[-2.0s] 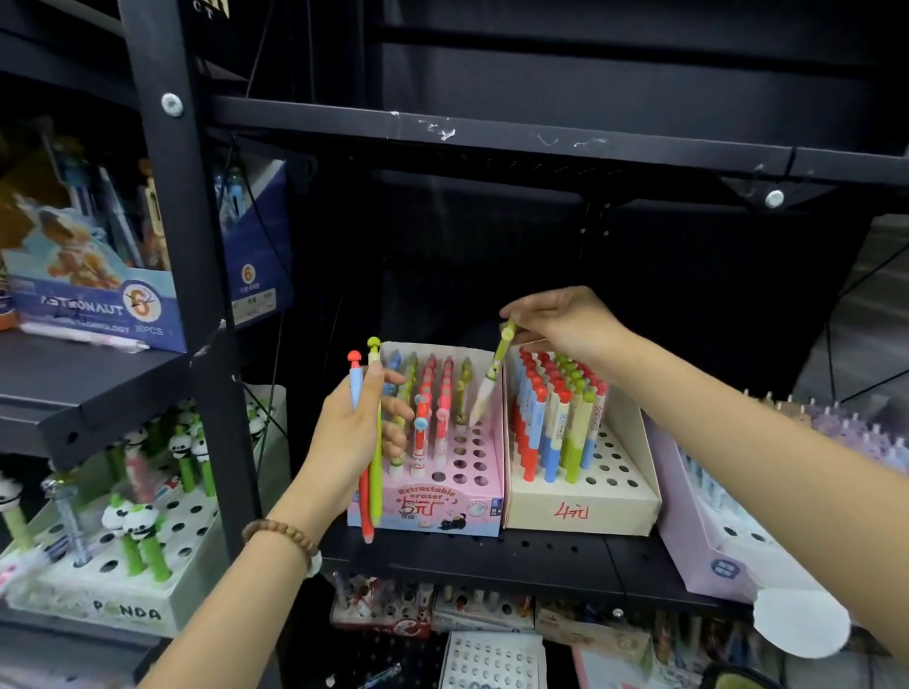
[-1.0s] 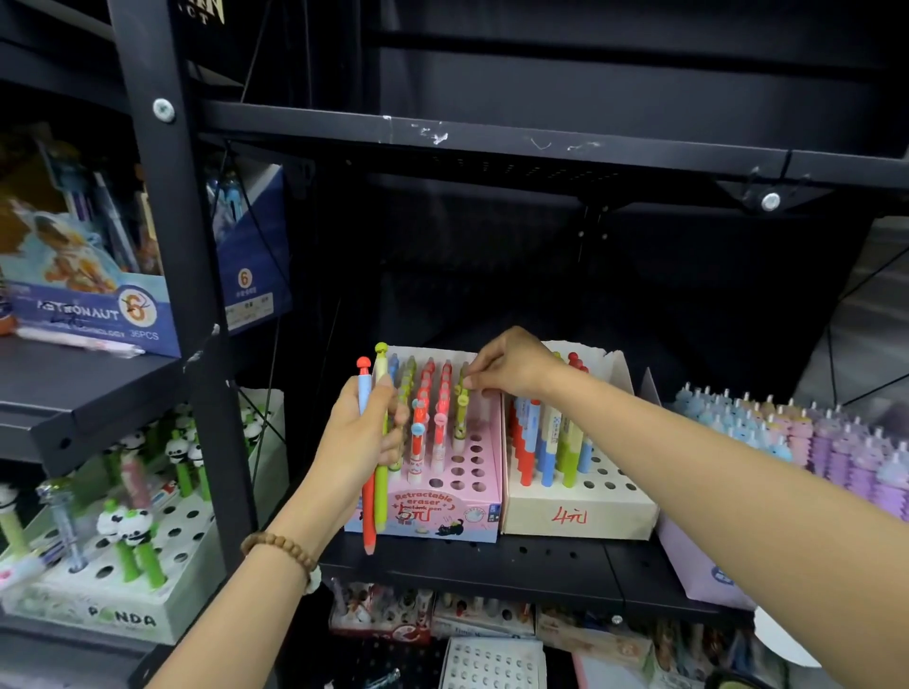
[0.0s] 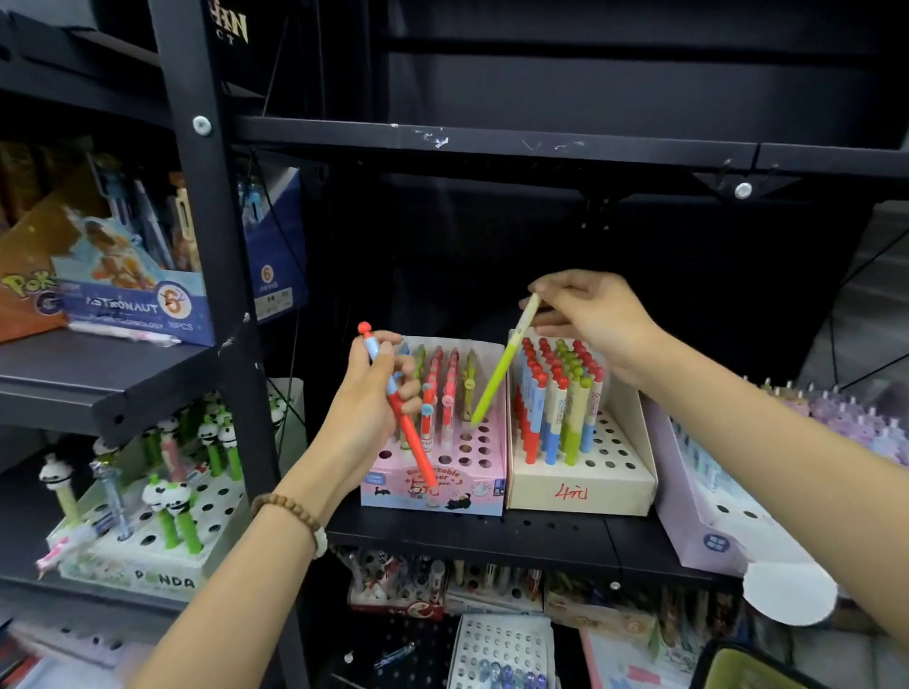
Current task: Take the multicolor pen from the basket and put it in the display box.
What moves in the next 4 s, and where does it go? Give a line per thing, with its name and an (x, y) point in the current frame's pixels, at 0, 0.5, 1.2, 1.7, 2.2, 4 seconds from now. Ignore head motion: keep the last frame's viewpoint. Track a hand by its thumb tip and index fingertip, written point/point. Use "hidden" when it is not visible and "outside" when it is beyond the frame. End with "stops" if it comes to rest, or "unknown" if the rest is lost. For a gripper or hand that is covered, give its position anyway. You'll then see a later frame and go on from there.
green mushroom-top pen: (506, 359) (644, 356) (599, 372) stops
red and blue mushroom-top pen: (399, 409) (502, 401) (539, 367) (548, 390) (628, 386) hidden
left hand: (388, 338)/(408, 341) (485, 330)/(516, 326) (517, 305)/(546, 299) (540, 332)/(551, 339) (597, 379)/(605, 353) outside
right hand: (539, 282)/(528, 287) (669, 299)/(661, 299) (592, 343)/(587, 346) (555, 313)/(535, 313) (642, 330)/(636, 330) outside

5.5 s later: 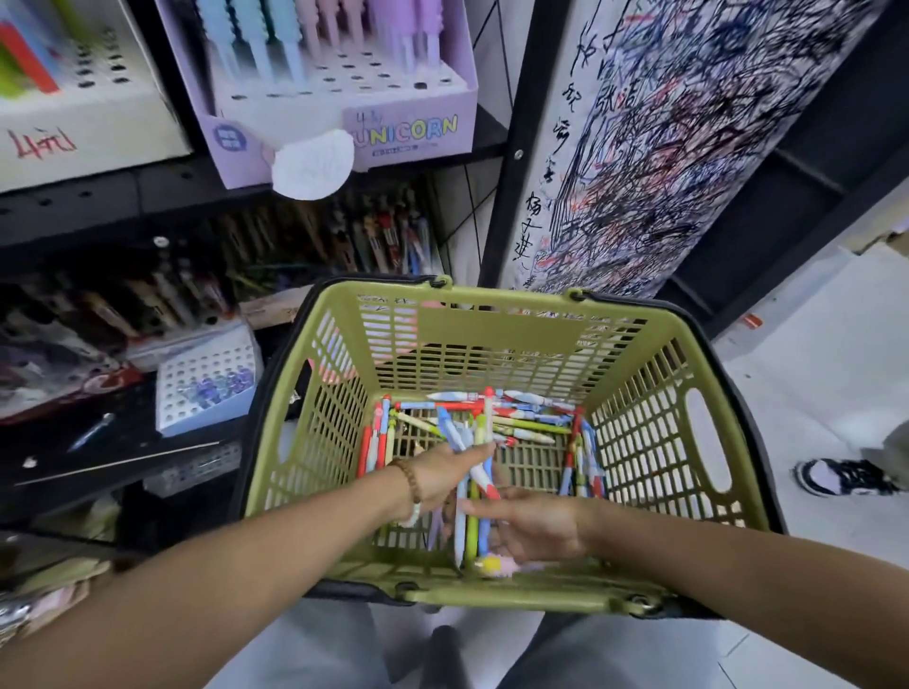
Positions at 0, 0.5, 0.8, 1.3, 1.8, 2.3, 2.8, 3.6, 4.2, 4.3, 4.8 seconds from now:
blue and white pen with red mushroom top: (487, 462) (442, 305) (220, 42) outside outside outside outside outside outside outside hidden
blue and white pen with red mushroom top: hidden (422, 334) (166, 152) outside outside outside outside outside outside outside hidden
blue, white and red retractable pen: (466, 452) (403, 339) (120, 135) outside outside outside outside outside outside outside outside
light blue unicorn pen: hidden hidden (91, 204) outside outside outside outside outside outside outside outside
green mushroom-top pen: (474, 497) (398, 364) (147, 185) outside outside outside outside outside outside outside outside
left hand: (496, 442)/(495, 467) (442, 318)/(447, 326) (157, 73)/(201, 101) outside outside outside outside outside outside outside outside
right hand: (456, 503)/(449, 506) (442, 267)/(425, 264) outside outside outside outside outside outside outside outside outside

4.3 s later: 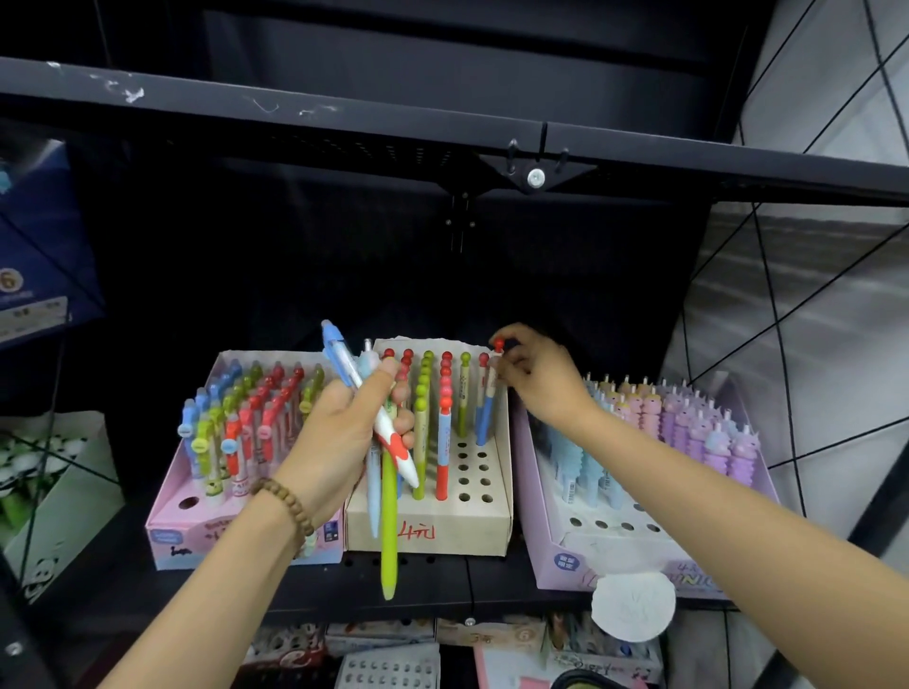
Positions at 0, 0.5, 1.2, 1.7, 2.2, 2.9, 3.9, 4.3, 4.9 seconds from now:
blue, white and red retractable pen: (369, 403) (353, 463) (167, 430) (150, 453) (177, 453) stops
light blue unicorn pen: (372, 443) (331, 444) (64, 589) (99, 512) (65, 580) (658, 399) (577, 481) stops
green mushroom-top pen: (389, 486) (312, 580) (123, 635) (118, 604) (123, 620) (532, 559) (464, 475) (507, 378) (478, 383)
left hand: (400, 356)/(405, 388) (387, 403)/(384, 431) (102, 471)/(139, 465) (177, 462)/(183, 458) (85, 456)/(155, 472) (568, 445)/(585, 452) (492, 425)/(500, 430) (434, 403)/(430, 357) (439, 421)/(436, 373)
right hand: (489, 357)/(486, 346) (359, 354)/(359, 391) (173, 375)/(175, 362) (146, 397)/(147, 396) (106, 403)/(109, 419) (684, 357)/(669, 340) (527, 375)/(518, 389) (518, 316)/(516, 322) (468, 335)/(477, 323)

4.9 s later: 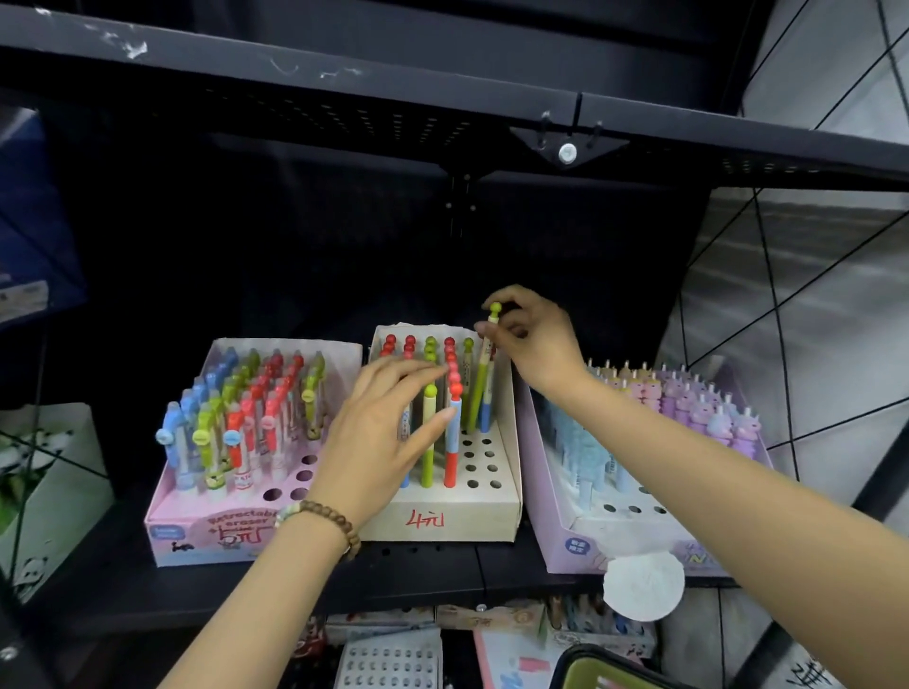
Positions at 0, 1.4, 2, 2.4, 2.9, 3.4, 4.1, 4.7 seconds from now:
green mushroom-top pen: (483, 369) (466, 387) (466, 387) (466, 387) (466, 387) (466, 387) hidden hidden
green and white retractable pen: hidden hidden hidden outside outside (680, 667) (262, 432) (325, 375)
red, white and pale blue retractable pen: hidden hidden hidden hidden hidden (666, 678) (207, 438) (206, 398)
green mushroom-top pen: hidden hidden hidden hidden outside outside (184, 482) (181, 439)
red, white and pale blue retractable pen: hidden hidden hidden hidden outside (581, 616) (85, 356) (110, 332)
bunch of multicolor pens: hidden hidden outside outside outside outside (134, 478) (140, 432)
left hand: (451, 409)/(444, 360) outside outside outside outside (664, 679)/(669, 664) (187, 399)/(202, 394) (185, 361)/(200, 356)
right hand: (475, 321)/(483, 308) outside outside outside outside (670, 644)/(629, 606) (271, 401)/(291, 357) (328, 336)/(336, 333)

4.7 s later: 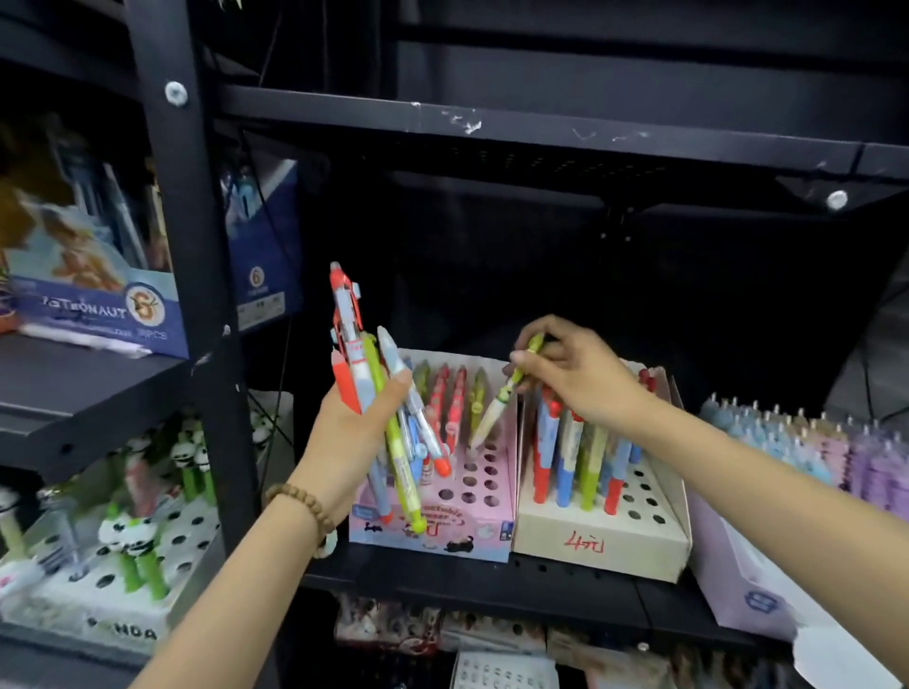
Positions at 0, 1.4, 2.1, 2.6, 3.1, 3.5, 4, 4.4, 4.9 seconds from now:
green and white retractable pen: (506, 391) (480, 423) stops
red, white and pale blue retractable pen: (413, 401) (460, 328) (537, 380) (454, 451) (452, 448) hidden hidden hidden hidden
blue, white and red retractable pen: (412, 433) (423, 366) (408, 408) (380, 428) (388, 421) (412, 363) (544, 348) (505, 388) (508, 386)
green mushroom-top pen: hidden hidden (386, 427) (354, 460) (372, 443) (390, 372) (411, 390) (416, 406) (417, 408)
green mushroom-top pen: (393, 433) (419, 396) (395, 436) (369, 463) (364, 463) (405, 405) (404, 409) (404, 419) (404, 421)
red, white and pale blue retractable pen: (352, 338) (334, 319) (344, 325) (307, 359) (317, 359) (318, 331) (344, 314) (369, 330) (369, 326)
bunch of multicolor pens: (365, 423) (391, 399) (362, 421) (330, 453) (339, 454) (376, 414) (374, 407) (377, 413) (377, 415)
left hand: (404, 367)/(409, 363) (426, 337)/(433, 341) (412, 375)/(407, 353) (386, 402)/(360, 343) (386, 392)/(401, 372) (404, 334)/(413, 325) (406, 340)/(408, 328) (419, 357)/(421, 343) (418, 357)/(422, 339)
right hand: (511, 355)/(517, 353) (492, 357)/(482, 357) (547, 337)/(538, 322) (442, 434)/(446, 416) (439, 417)/(436, 417) (446, 380)/(427, 387) (572, 304)/(571, 289) (508, 356)/(508, 341) (508, 355)/(507, 340)

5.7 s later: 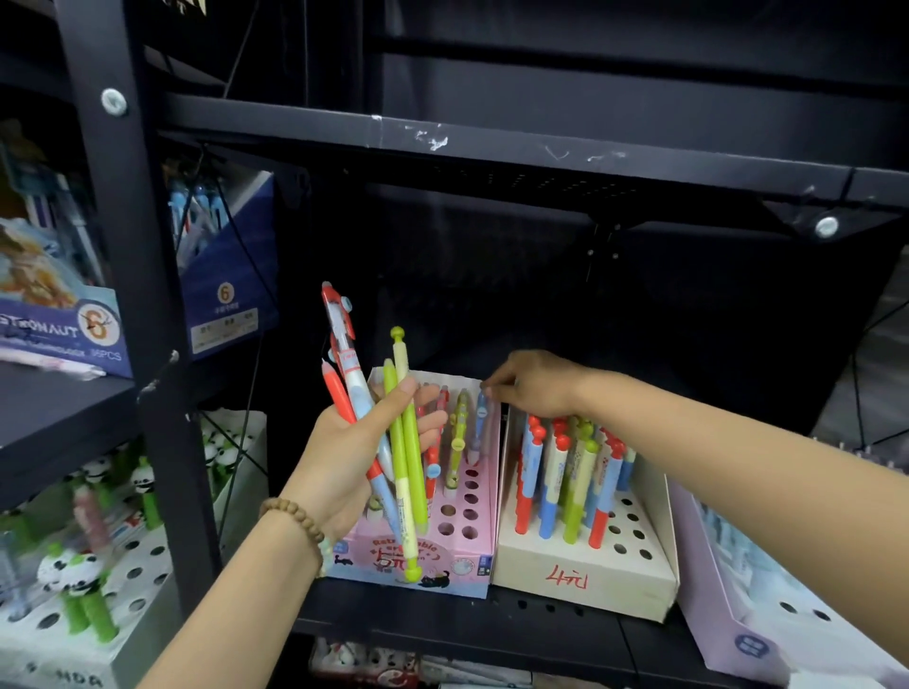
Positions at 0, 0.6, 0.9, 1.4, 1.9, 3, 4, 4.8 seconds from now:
green mushroom-top pen: (411, 426) (664, 427) (675, 432) (618, 451) hidden hidden hidden hidden
green mushroom-top pen: (401, 469) (528, 513) (539, 498) (538, 494) (606, 459) (633, 458) hidden hidden
red, white and pale blue retractable pen: (349, 359) (493, 374) (493, 381) (480, 386) (488, 385) (542, 449) (503, 402) (475, 429)
bunch of multicolor pens: (368, 452) (495, 486) (507, 477) (501, 478) (539, 473) (500, 526) (416, 506) (330, 502)
left hand: (414, 382)/(423, 384) (553, 409)/(564, 412) (551, 403)/(557, 407) (537, 403)/(542, 400) (552, 382)/(552, 373) (538, 448)/(556, 477) (440, 414)/(476, 451) (340, 418)/(367, 451)
right hand: (484, 389)/(485, 399) (696, 343)/(674, 333) (703, 387)/(703, 377) (618, 422)/(620, 412) (630, 494)/(613, 487) (624, 433)/(632, 444) (533, 354)/(520, 335) (475, 396)/(480, 372)

